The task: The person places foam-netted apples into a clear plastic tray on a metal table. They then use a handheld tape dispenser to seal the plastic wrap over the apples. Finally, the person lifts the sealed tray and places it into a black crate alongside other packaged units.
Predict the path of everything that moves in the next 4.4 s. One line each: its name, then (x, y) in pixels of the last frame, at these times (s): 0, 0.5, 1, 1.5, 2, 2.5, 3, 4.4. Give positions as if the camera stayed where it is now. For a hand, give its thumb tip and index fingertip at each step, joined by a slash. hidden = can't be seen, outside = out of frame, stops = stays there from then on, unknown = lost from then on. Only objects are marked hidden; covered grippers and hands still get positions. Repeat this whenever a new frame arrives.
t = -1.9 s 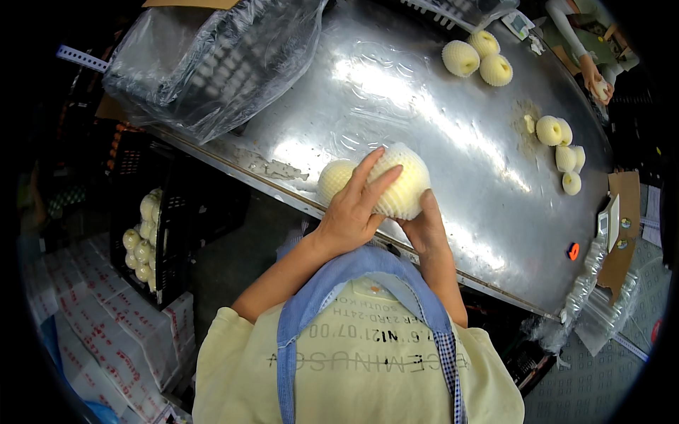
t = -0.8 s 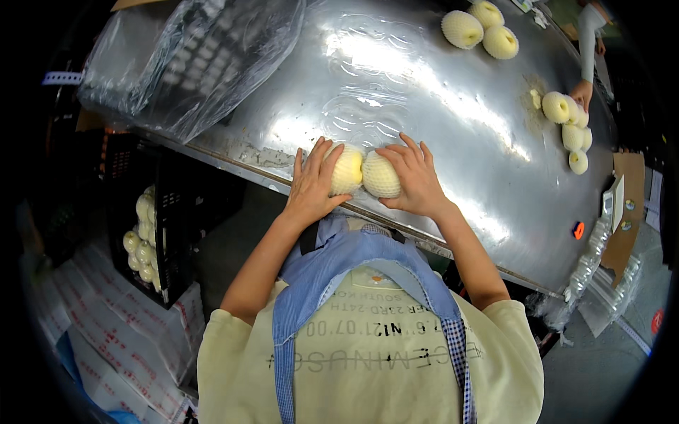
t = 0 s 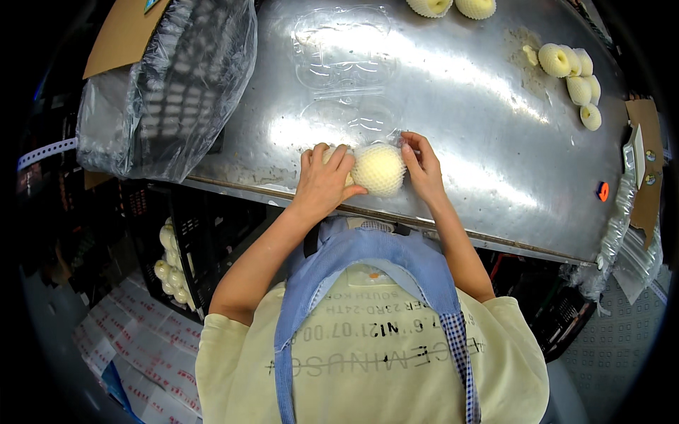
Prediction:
foam-netted yellow apple: (429, 4) (429, 4) (429, 4) (429, 4) (424, 3) (372, 112) (374, 156) (323, 121)
left hand: (361, 193)/(352, 159) (296, 163)/(291, 138) (341, 171)/(337, 145) (340, 175)/(340, 154) (343, 174)/(335, 151) (373, 121)/(352, 83) (366, 159)/(372, 120) (336, 143)/(297, 112)
right hand: (403, 150)/(406, 137) (341, 194)/(340, 150) (346, 193)/(343, 152) (415, 27)/outside (414, 13)/outside (378, 160)/(382, 65) (379, 202)/(377, 108) (369, 80)/(391, 28)

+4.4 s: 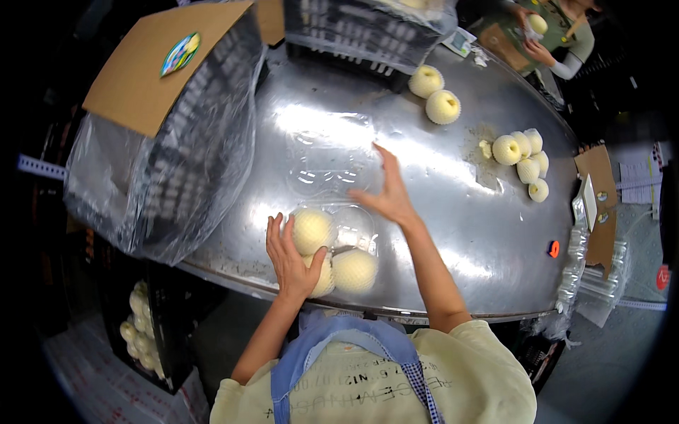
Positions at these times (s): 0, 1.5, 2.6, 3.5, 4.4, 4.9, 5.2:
foam-netted yellow apple: (442, 107) (372, 273) (361, 305) (356, 296) (361, 311) (384, 278) (360, 235)
left hand: (320, 248)/(289, 219) (369, 281)/(362, 237) (324, 273)/(361, 263) (359, 296)/(351, 253) (358, 317)/(358, 265) (347, 282)/(332, 236) (322, 238)/(319, 210)
right hand: (352, 195)/(375, 145) (368, 312)/(400, 241) (353, 333)/(376, 282) (358, 335)/(375, 268) (355, 323)/(377, 285) (377, 299)/(396, 242) (364, 251)/(366, 204)

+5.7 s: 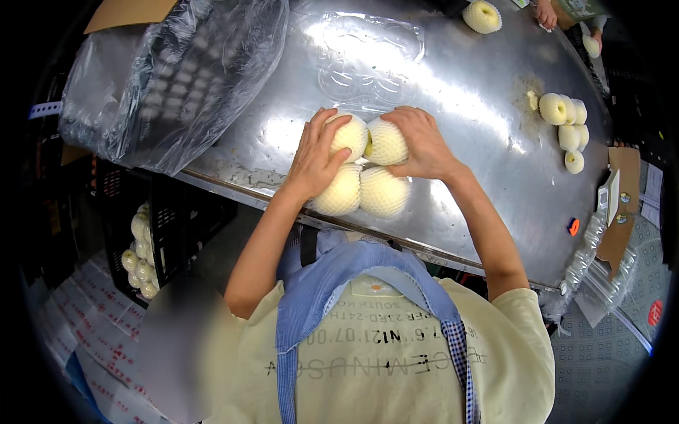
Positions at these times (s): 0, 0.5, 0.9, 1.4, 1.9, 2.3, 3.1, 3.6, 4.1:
clear plastic clamshell tray: (366, 146) (367, 147) (363, 163) (364, 171) (360, 172) (366, 159) (378, 136) stops
foam-netted yellow apple: (384, 191) (384, 191) (384, 191) (386, 191) (384, 190) (392, 173) (404, 152) stops
foam-netted yellow apple: (337, 190) (337, 190) (337, 190) (337, 187) (335, 192) (342, 175) (354, 152) stops
foam-netted yellow apple: (346, 138) (347, 137) (342, 138) (342, 136) (333, 141) (340, 124) (350, 103) stops
foam-netted yellow apple: (388, 141) (393, 140) (393, 140) (392, 139) (383, 139) (392, 122) (401, 102) stops
left hand: (348, 151)/(347, 119) (350, 151)/(347, 119) (277, 157)/(301, 148) (315, 208)/(319, 199) (314, 215)/(313, 212) (321, 197)/(324, 199) (332, 177)/(332, 182) (334, 174)/(333, 173) (335, 175)/(333, 179)
right hand: (395, 165)/(388, 117) (412, 76)/(429, 71) (421, 146)/(424, 126) (422, 209)/(424, 191) (407, 207)/(408, 204) (419, 195)/(414, 195) (359, 199)/(355, 184) (383, 175)/(382, 179) (384, 174)/(381, 179)

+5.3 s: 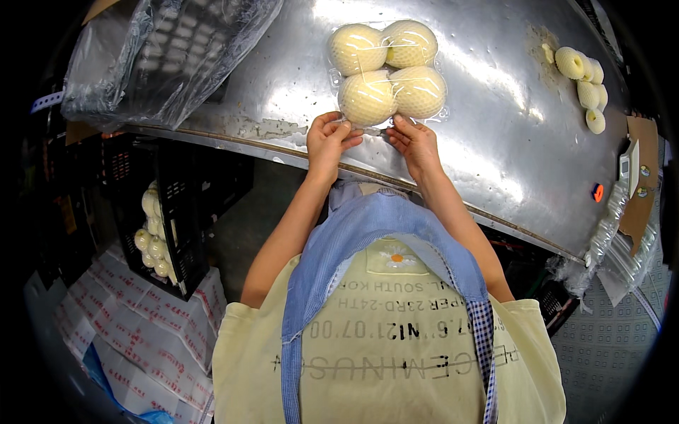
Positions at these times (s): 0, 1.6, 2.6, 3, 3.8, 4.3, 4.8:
clear plastic clamshell tray: (386, 74) (384, 74) (382, 76) (381, 79) (386, 84) (396, 99) (396, 98)
foam-netted yellow apple: (418, 92) (411, 97) (403, 103) (395, 109) (398, 114) (417, 125) (419, 125)
foam-netted yellow apple: (367, 99) (359, 99) (351, 95) (345, 91) (353, 96) (367, 119) (368, 121)
foam-netted yellow apple: (356, 50) (355, 50) (361, 46) (367, 45) (373, 53) (375, 69) (373, 70)
foam-netted yellow apple: (410, 45) (409, 48) (414, 56) (415, 66) (417, 73) (423, 78) (424, 77)
left hand: (347, 122)/(340, 116) (337, 121)/(338, 120) (354, 125)/(355, 127) (365, 119)/(367, 123) (368, 124)/(370, 126) (361, 154)/(362, 161) (347, 92)/(349, 97)
right hand: (397, 115)/(396, 123) (433, 117)/(429, 121) (420, 128)/(417, 132) (409, 137)/(404, 141) (426, 103)/(425, 109) (440, 105)/(439, 112) (441, 103)/(438, 110)

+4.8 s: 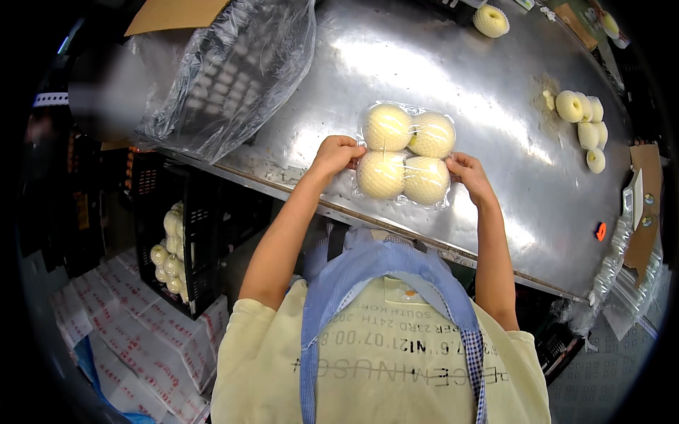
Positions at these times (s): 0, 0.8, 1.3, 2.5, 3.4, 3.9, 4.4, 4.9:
clear plastic clamshell tray: (406, 155) (407, 153) (408, 153) (398, 144) (393, 149) (390, 145) (375, 155) (376, 157)
foam-netted yellow apple: (425, 180) (426, 179) (427, 178) (401, 175) (398, 180) (397, 175) (360, 184) (358, 184)
foam-netted yellow apple: (381, 175) (382, 173) (384, 171) (364, 146) (362, 154) (358, 150) (347, 140) (348, 141)
foam-netted yellow apple: (387, 128) (389, 126) (389, 126) (392, 112) (385, 119) (384, 113) (391, 127) (392, 129)
foam-netted yellow apple: (432, 136) (432, 134) (432, 134) (428, 141) (422, 145) (420, 139) (402, 170) (400, 174)
left hand: (364, 148)/(365, 152) (364, 145)/(365, 152) (365, 144)/(366, 150) (370, 176)/(373, 181) (370, 185)/(370, 185) (365, 180)/(366, 183) (331, 165)/(335, 170) (327, 189)/(332, 190)
right hand: (446, 159)/(444, 166) (448, 157)/(444, 164) (451, 156)/(446, 162) (429, 179)/(424, 180) (400, 206)/(398, 207) (429, 166)/(423, 171) (421, 191)/(410, 197) (424, 189)/(421, 193)

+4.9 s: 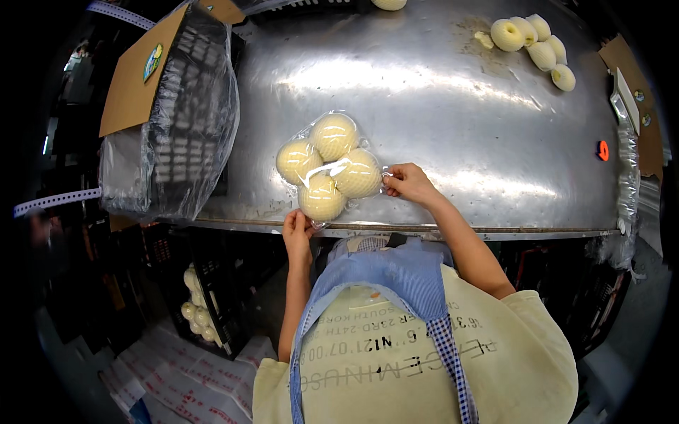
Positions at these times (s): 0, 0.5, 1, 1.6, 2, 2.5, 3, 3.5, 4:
clear plastic clamshell tray: (329, 167) (330, 165) (359, 159) (315, 211) (240, 262) (187, 279) (181, 276) (181, 276) (209, 269)
foam-netted yellow apple: (321, 197) (316, 193) (354, 181) (314, 234) (249, 282) (194, 291) (185, 286) (187, 289) (211, 287)
foam-netted yellow apple: (299, 162) (304, 152) (338, 141) (288, 193) (219, 252) (179, 283) (176, 282) (175, 277) (196, 262)
foam-netted yellow apple: (334, 137) (344, 137) (366, 132) (317, 180) (228, 236) (175, 266) (171, 266) (171, 261) (202, 247)
foam-netted yellow apple: (358, 174) (358, 179) (382, 175) (343, 227) (260, 267) (188, 271) (178, 266) (181, 269) (218, 271)
left hand: (297, 211)/(303, 210) (293, 177)/(298, 180) (322, 168)/(323, 169) (272, 231)/(273, 227) (217, 280)/(222, 278) (179, 299)/(183, 300) (178, 297)/(181, 293) (179, 293)/(181, 295) (192, 282)/(195, 285)
right hand: (384, 179)/(384, 184) (377, 152)/(377, 157) (397, 148)/(396, 150) (361, 189)/(360, 185) (260, 231)/(264, 230) (187, 248)/(193, 254) (176, 249)/(181, 255) (179, 250)/(184, 255) (223, 244)/(229, 247)

